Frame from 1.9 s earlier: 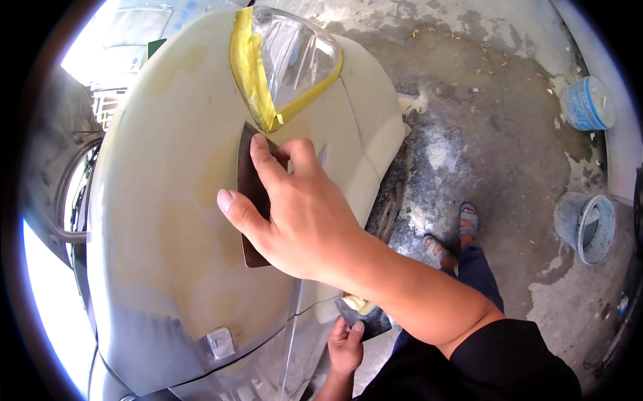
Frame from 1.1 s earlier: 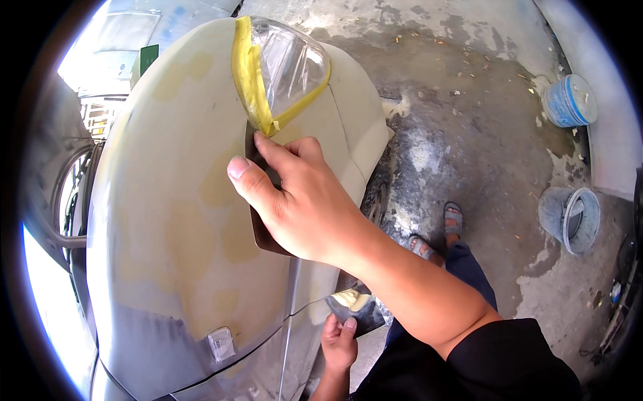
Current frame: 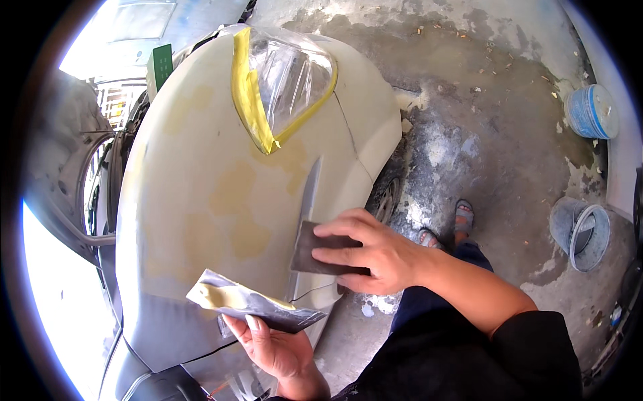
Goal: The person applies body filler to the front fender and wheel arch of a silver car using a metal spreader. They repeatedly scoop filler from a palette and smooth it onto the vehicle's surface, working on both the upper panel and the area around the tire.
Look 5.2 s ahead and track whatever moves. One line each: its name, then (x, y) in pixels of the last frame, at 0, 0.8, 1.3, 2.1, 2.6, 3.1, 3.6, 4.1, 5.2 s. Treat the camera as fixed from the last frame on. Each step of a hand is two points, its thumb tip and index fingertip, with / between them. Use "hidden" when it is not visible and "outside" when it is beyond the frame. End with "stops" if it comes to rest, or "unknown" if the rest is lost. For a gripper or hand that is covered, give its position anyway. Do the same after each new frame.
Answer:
flat metal spreader: (330, 249) (259, 189) (274, 191) (333, 170) (310, 182) (330, 290) (278, 198) (241, 178) (264, 191)
metal palette with yellow filler: (256, 303) (266, 319) (271, 318) (276, 315) (279, 310) (279, 295) (264, 319) (260, 307) (265, 308)
left hand: (254, 321)/(222, 294) (270, 335)/(237, 311) (275, 334)/(242, 311) (278, 330)/(248, 308) (278, 325)/(251, 302) (280, 312)/(255, 286) (265, 337)/(233, 310) (260, 322)/(231, 293) (268, 323)/(235, 293)
right hand: (341, 278)/(315, 249) (267, 225)/(255, 179) (282, 225)/(268, 185) (337, 192)/(323, 162) (308, 201)/(305, 166) (352, 306)/(319, 278) (289, 237)/(279, 183) (245, 219)/(240, 165) (274, 227)/(265, 181)

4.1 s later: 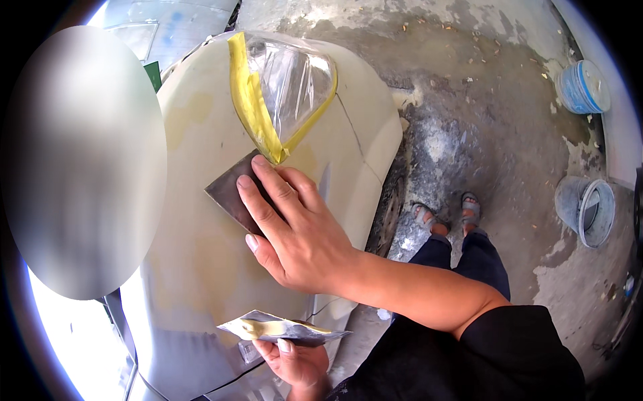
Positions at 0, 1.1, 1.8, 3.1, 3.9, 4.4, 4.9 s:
flat metal spreader: (249, 194) (274, 205) (344, 222) (283, 223) (344, 267) (310, 180) (298, 170)
metal palette with yellow filler: (283, 329) (289, 328) (257, 319) (268, 328) (250, 313) (265, 320) (265, 319)
left hand: (285, 344)/(250, 317) (293, 344)/(255, 317) (260, 340)/(224, 311) (267, 345)/(236, 315) (249, 335)/(217, 303) (267, 340)/(229, 311) (267, 341)/(232, 312)
right hand: (258, 238)/(248, 180) (289, 243)/(276, 195) (347, 256)/(333, 213) (260, 211)/(279, 175) (369, 285)/(336, 257) (327, 199)/(311, 180) (314, 193)/(308, 180)

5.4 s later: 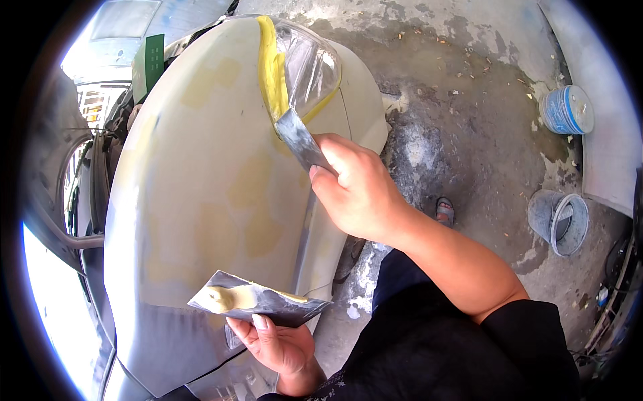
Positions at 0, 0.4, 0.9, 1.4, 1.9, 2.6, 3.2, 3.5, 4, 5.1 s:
flat metal spreader: (306, 146) (304, 148) (299, 162) (296, 168) (313, 172) (333, 161) (312, 171) (306, 178) (327, 216) (312, 260)
metal palette with yellow filler: (259, 300) (261, 301) (261, 301) (262, 302) (262, 299) (263, 294) (265, 289) (266, 287) (268, 283) (321, 304)
right hand: (318, 169)/(311, 154) (319, 173)/(304, 147) (314, 183)/(295, 150) (321, 193)/(304, 158) (340, 196)/(320, 161) (337, 190)/(326, 146) (312, 199)/(306, 152) (304, 207)/(299, 157) (337, 251)/(316, 197) (305, 147)/(307, 144)

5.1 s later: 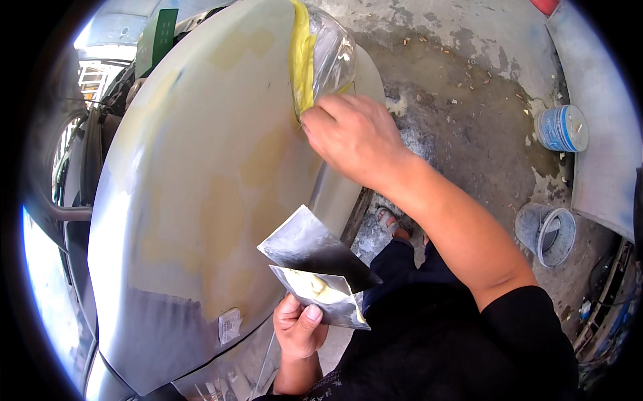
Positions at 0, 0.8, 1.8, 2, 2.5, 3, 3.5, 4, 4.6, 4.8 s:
flat metal spreader: (316, 251) (315, 252) (316, 251) (330, 245) (479, 207) (524, 197) (529, 141) (524, 158) hidden (567, 19)
metal palette with yellow filler: (323, 297) (323, 298) (323, 297) (335, 293) (463, 262) (506, 252) (414, 193) (515, 96) (561, 51) (541, 28)
left hand: (314, 311)/(310, 281) (313, 312)/(309, 282) (313, 311)/(310, 281) (326, 306)/(325, 277) (452, 274)/(459, 243) (498, 262)/(501, 230) (409, 217)/(402, 189) (516, 136)/(508, 82) (558, 49)/(552, 33) (534, 21)/(529, 10)
right hand: (321, 133)/(324, 130) (320, 124)/(326, 121) (413, 142)/(409, 152) (446, 198)/(447, 203) (486, 214)/(488, 217) (561, 211)/(500, 187) (550, 152)/(505, 122) (536, 160)/(532, 144) unknown

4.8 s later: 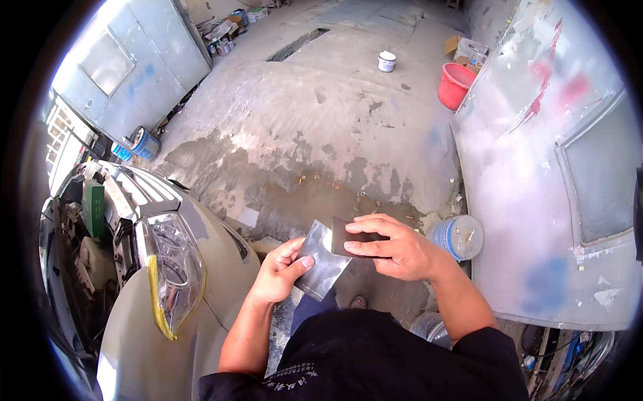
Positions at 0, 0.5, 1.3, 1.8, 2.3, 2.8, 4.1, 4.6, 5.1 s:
flat metal spreader: (358, 239) (337, 146) (353, 38) (360, 6) outside outside (403, 4) (406, 6) (408, 2)
metal palette with yellow filler: (321, 261) (286, 117) (332, 17) (349, 6) outside outside outside outside outside
left hand: (311, 260)/(318, 238) (280, 115)/(286, 108) (333, 19)/(330, 16) (347, 8)/(349, 5) outside outside outside outside outside
right hand: (379, 256)/(350, 247) (342, 141)/(333, 129) (357, 36)/(356, 35) (362, 5)/(361, 4) outside outside (402, 3)/(402, 6) (405, 5)/(406, 7) (408, 1)/(408, 2)

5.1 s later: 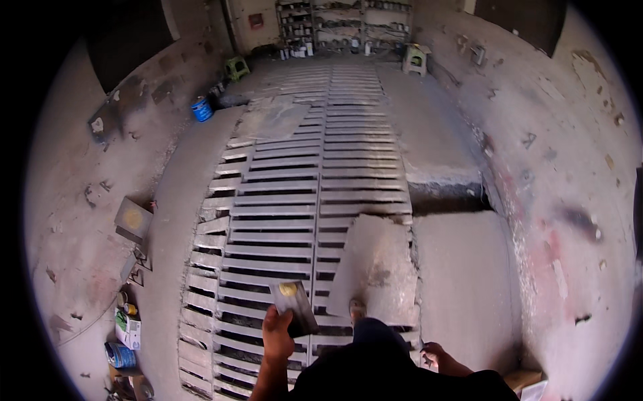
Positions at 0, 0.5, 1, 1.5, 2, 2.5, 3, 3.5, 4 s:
flat metal spreader: (422, 355) (243, 276) (183, 399) outside outside hidden hidden hidden hidden
metal palette with yellow filler: (293, 308) (264, 299) (201, 399) outside outside hidden hidden hidden hidden
left hand: (290, 314)/(292, 303) (258, 309)/(259, 296) outside/(198, 397) outside outside unknown
right hand: (423, 353)/(421, 351) (263, 280)/(255, 264) (171, 371)/(172, 372) unknown

